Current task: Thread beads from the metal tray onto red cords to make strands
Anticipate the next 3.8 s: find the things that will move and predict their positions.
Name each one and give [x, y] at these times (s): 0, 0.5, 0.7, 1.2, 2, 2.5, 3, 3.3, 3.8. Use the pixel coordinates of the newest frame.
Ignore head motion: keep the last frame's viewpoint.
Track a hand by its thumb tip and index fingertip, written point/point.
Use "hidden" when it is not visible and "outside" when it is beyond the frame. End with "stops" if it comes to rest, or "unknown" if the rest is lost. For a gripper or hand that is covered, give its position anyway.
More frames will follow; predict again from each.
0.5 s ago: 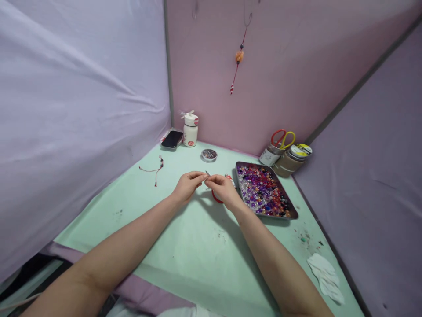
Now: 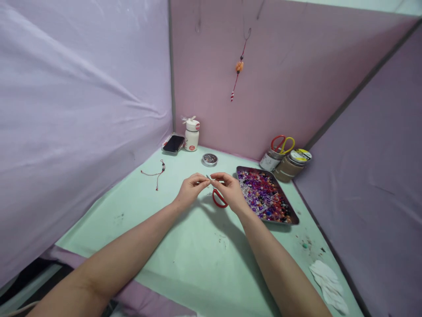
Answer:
red-handled scissors: [217, 193] [217, 193] [217, 193] [217, 192] [216, 191] [213, 186] stops
left hand: [210, 182]/[211, 184] [213, 183]/[211, 187] [213, 183]/[212, 187] [212, 183]/[212, 186] [209, 180]/[208, 182] [201, 172]/[199, 173] [194, 171]/[193, 170] stops
right hand: [212, 181]/[211, 178] [213, 180]/[212, 182] [213, 180]/[211, 183] [216, 178]/[214, 178] [207, 186]/[208, 189] [202, 192]/[203, 193] [201, 192]/[207, 187] stops

